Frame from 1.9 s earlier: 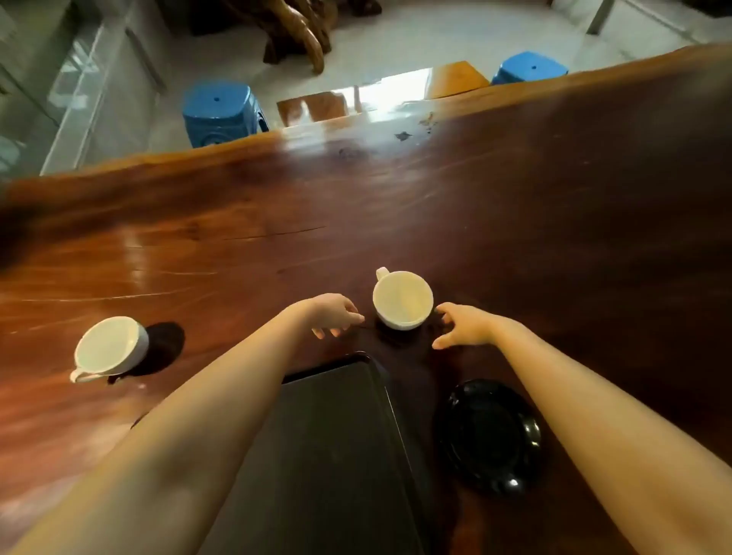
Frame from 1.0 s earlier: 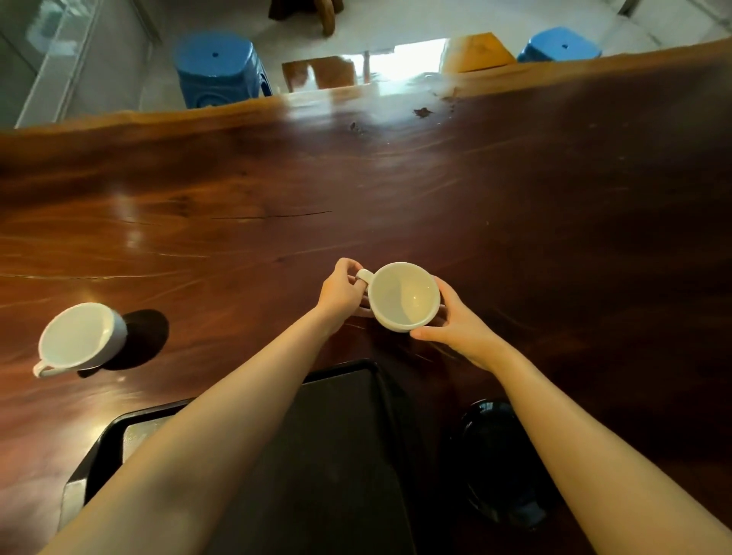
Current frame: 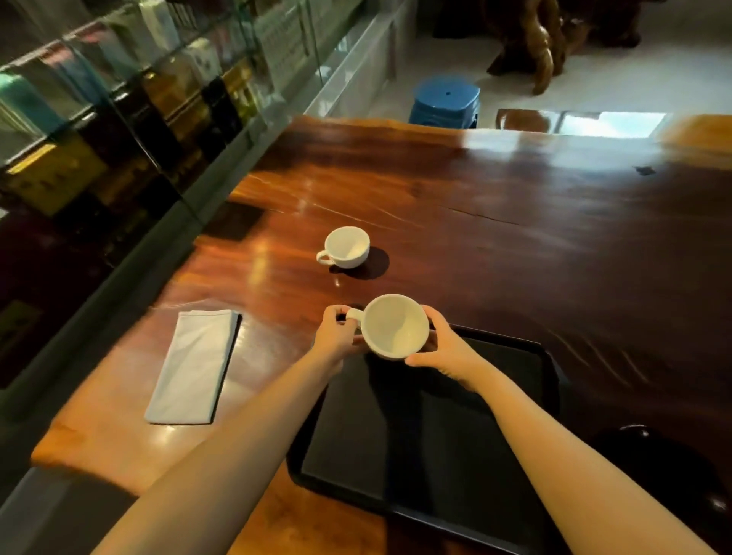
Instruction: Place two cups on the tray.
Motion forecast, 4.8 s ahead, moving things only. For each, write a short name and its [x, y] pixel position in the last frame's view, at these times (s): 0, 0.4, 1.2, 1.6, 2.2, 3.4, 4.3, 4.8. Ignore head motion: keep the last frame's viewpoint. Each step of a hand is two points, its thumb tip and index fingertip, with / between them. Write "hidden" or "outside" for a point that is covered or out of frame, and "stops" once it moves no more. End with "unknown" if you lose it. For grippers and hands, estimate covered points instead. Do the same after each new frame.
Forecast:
large white cup: [395, 326] [383, 343] stops
small white cup: [347, 247] [347, 247] [347, 247] [347, 245] [395, 233] [490, 370] [508, 371] [510, 372]
left hand: [356, 318]/[352, 311] [352, 342]/[349, 332] [316, 270]/[315, 259] [324, 263]/[335, 246] [379, 246]/[386, 230] [462, 369]/[462, 355] [476, 372]/[479, 355] [551, 332]/[545, 329]
right hand: [402, 364]/[411, 308] [391, 380]/[400, 324] [374, 284]/[378, 264] [355, 266]/[355, 236] [397, 258]/[406, 223] [484, 403]/[506, 357] [505, 406]/[523, 359] [602, 412]/[601, 389]

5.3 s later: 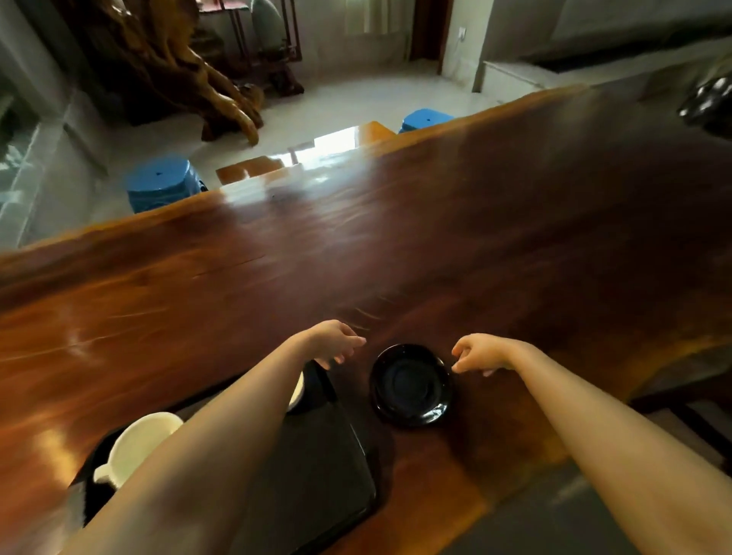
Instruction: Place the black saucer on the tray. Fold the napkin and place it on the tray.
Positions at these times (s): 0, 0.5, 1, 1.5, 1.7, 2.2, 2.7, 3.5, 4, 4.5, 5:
black saucer: [411, 385] [413, 384] [419, 385] [377, 361] [323, 370] [190, 508] [177, 553] stops
left hand: [364, 338]/[358, 345] [384, 365]/[370, 366] [381, 384]/[386, 368] [336, 370]/[338, 354] [278, 387]/[281, 369] outside/[133, 526] outside [82, 550]/outside outside outside outside
right hand: [454, 367]/[453, 353] [451, 381]/[452, 369] [461, 387]/[449, 376] [417, 347]/[407, 335] [366, 347]/[355, 335] [240, 464]/[227, 462] [230, 513]/[227, 494] [211, 493]/[206, 488] [57, 525]/[87, 509] outside outside

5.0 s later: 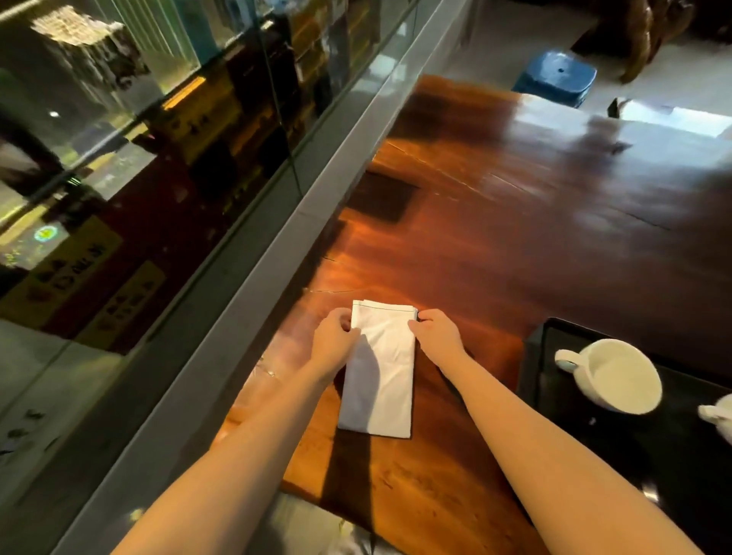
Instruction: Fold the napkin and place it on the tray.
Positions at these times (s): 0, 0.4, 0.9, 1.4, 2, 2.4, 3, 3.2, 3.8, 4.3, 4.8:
white cloth napkin: [380, 368] [380, 368] [381, 370] [382, 379] [426, 229] [403, 337] [405, 331] [407, 333] [409, 337] [406, 339] [404, 341]
left hand: [354, 332]/[349, 329] [367, 310]/[369, 307] [369, 306]/[370, 304] [371, 314]/[372, 310] [396, 250]/[395, 238] [370, 385]/[379, 378] [388, 361]/[391, 344] [389, 344]/[383, 344] [396, 311]/[388, 314] [390, 311]/[381, 320] [384, 322]/[394, 294]
right hand: [412, 319]/[416, 323] [415, 314]/[417, 313] [421, 312]/[422, 313] [424, 325]/[420, 325] [454, 257]/[445, 245] [419, 389]/[412, 378] [420, 371]/[411, 344] [424, 348]/[423, 346] [437, 319]/[438, 322] [433, 318]/[439, 321] [422, 324]/[425, 298]

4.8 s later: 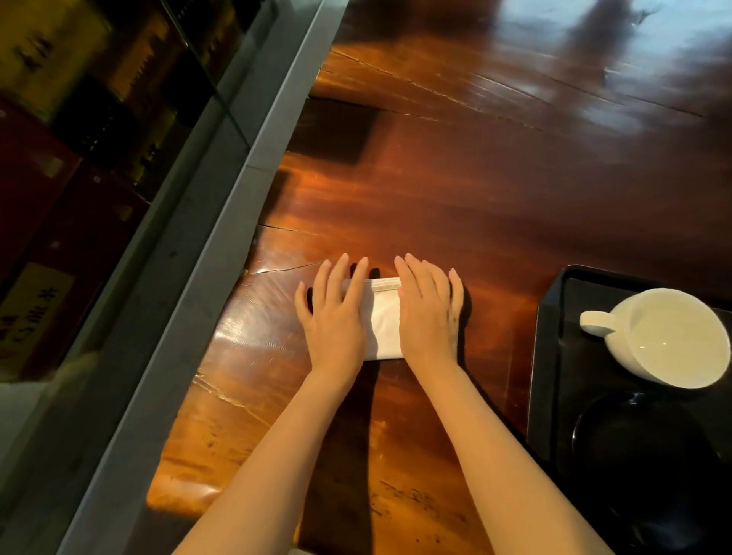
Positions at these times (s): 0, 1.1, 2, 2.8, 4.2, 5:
white cloth napkin: [382, 319] [385, 319] [374, 294] [399, 307] outside outside
left hand: [353, 300]/[361, 262] [397, 349]/[380, 287] [364, 302]/[377, 296] [365, 286]/[357, 295] outside outside
right hand: [403, 294]/[403, 261] [396, 302]/[393, 263] [384, 300]/[369, 274] [430, 271]/[428, 295] outside outside

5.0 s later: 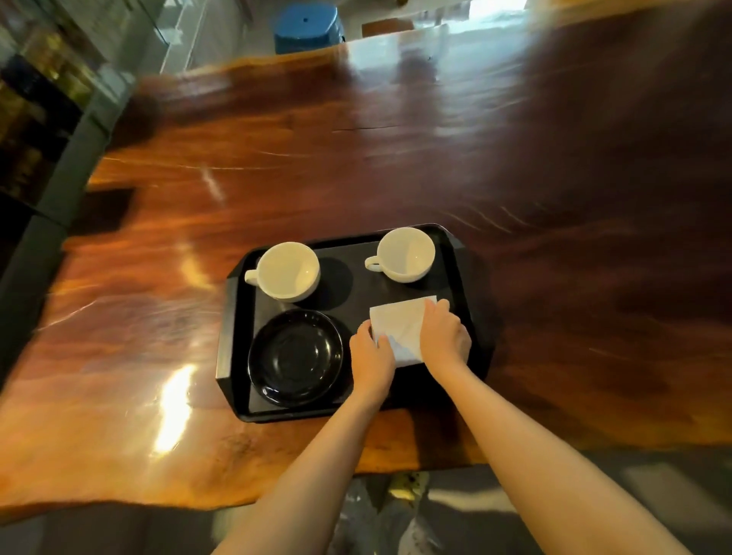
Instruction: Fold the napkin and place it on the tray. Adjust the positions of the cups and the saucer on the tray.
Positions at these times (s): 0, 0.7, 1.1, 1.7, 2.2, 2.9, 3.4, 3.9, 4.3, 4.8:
small white cup: [405, 254] [405, 254] [405, 254] [407, 256] [391, 250] stops
left hand: [379, 332]/[375, 320] [387, 347]/[364, 323] [392, 341]/[368, 313] [368, 277]/[361, 255] [360, 275]/[342, 249] [371, 331]/[366, 302] [258, 302]/[241, 280] [257, 282]/[248, 265] [265, 273]/[254, 254] [255, 337]/[264, 328]
right hand: [434, 299]/[437, 315] [428, 326]/[439, 303] [427, 318]/[439, 294] [408, 283]/[425, 241] [388, 274]/[410, 236] [405, 327]/[417, 293] [350, 319]/[353, 294] [297, 298]/[311, 262] [304, 291]/[316, 255] [335, 320]/[343, 329]

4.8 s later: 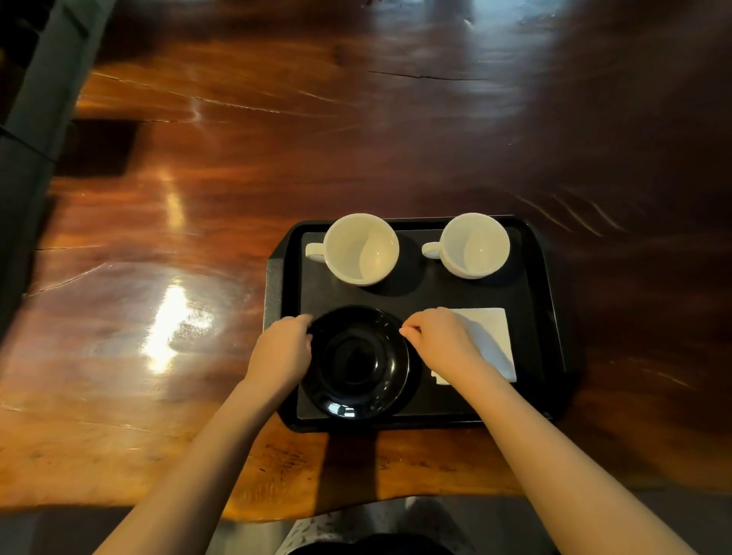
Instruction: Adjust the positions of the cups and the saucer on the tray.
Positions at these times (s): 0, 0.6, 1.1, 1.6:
white cloth napkin: [477, 346] [477, 346] [462, 346] [465, 343]
left hand: [306, 332]/[312, 319] [306, 325]/[318, 312] [316, 325]/[313, 300] [315, 346]/[312, 314]
right hand: [403, 323]/[406, 330] [411, 318]/[408, 323] [443, 317]/[454, 286] [443, 352]/[463, 310]

